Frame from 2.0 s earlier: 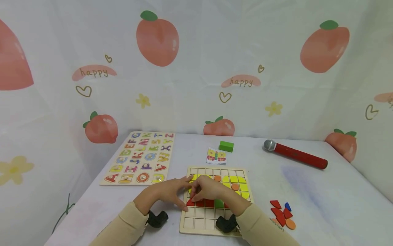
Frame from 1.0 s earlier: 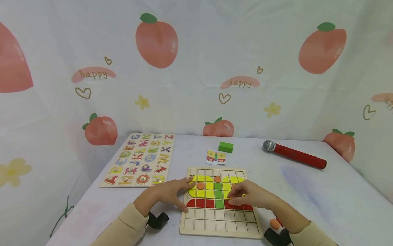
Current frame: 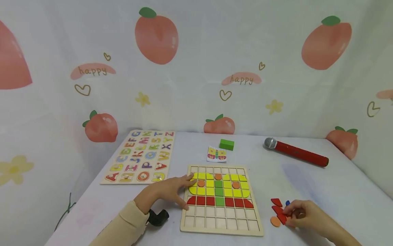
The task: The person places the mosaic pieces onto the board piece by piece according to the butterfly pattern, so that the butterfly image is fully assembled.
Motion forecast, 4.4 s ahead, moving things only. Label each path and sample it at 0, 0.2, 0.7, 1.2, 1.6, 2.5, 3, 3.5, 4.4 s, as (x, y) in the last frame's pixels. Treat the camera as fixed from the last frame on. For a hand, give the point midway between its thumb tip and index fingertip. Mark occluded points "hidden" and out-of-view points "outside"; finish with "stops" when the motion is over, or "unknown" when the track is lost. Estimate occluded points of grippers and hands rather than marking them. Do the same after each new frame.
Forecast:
red quarter-circle mosaic piece: (282, 218) (282, 218) (281, 217) (277, 219) (276, 218) (251, 212) stops
orange round mosaic piece: (275, 221) (275, 221) (275, 221) (275, 221) (275, 221) (275, 221) (275, 221) (275, 221) (265, 216)
right hand: (284, 221) (284, 221) (281, 221) (276, 222) (275, 221) (248, 210) (248, 212) (256, 206) (262, 216)

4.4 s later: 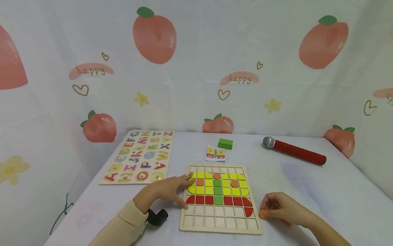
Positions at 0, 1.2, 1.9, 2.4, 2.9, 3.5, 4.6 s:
orange round mosaic piece: (263, 214) (240, 212) stops
red quarter-circle mosaic piece: hidden hidden hidden hidden (272, 204) (269, 208) (235, 199)
right hand: (260, 215) (237, 210) (240, 211) (265, 208) (270, 208) (265, 212) (232, 199)

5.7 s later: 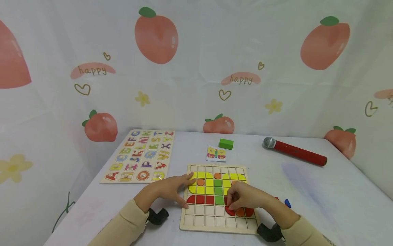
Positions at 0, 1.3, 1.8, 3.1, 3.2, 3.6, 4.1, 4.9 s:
blue semicircle mosaic piece: (288, 203) (288, 203) (288, 203) (287, 203) (287, 202) (282, 196) (250, 187) (218, 206)
right hand: (227, 210) (248, 205) (284, 200) (287, 205) (287, 205) (280, 199) (246, 189) (217, 207)

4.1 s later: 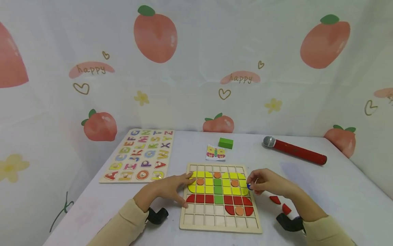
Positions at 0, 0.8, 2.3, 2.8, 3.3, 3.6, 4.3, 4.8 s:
blue semicircle mosaic piece: (249, 186) (217, 205) stops
right hand: (246, 188) (217, 207) (218, 209) (234, 202) (267, 201) (281, 204) (283, 210) (282, 212)

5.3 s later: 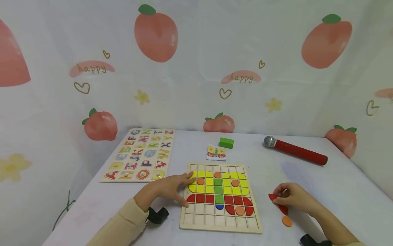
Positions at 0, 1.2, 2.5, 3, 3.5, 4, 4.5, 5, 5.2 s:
red quarter-circle mosaic piece: (273, 197) (218, 198) (209, 208) stops
orange round mosaic piece: (287, 221) (287, 221) (287, 221) (287, 221) (287, 220) (285, 219) (239, 202) (205, 202) (202, 205)
right hand: (273, 201) (216, 197) (223, 206) (265, 211) (284, 223) (283, 220) (234, 201) (202, 203) (199, 205)

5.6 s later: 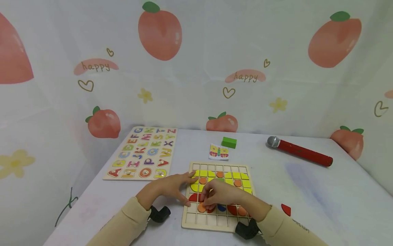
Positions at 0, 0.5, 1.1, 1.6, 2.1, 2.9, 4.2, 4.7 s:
red quarter-circle mosaic piece: (286, 209) (286, 209) (286, 209) (286, 209) (286, 209) (273, 203) (192, 201) (193, 208)
right hand: (200, 205) (215, 210) (224, 208) (272, 204) (287, 210) (272, 203) (190, 201) (191, 204)

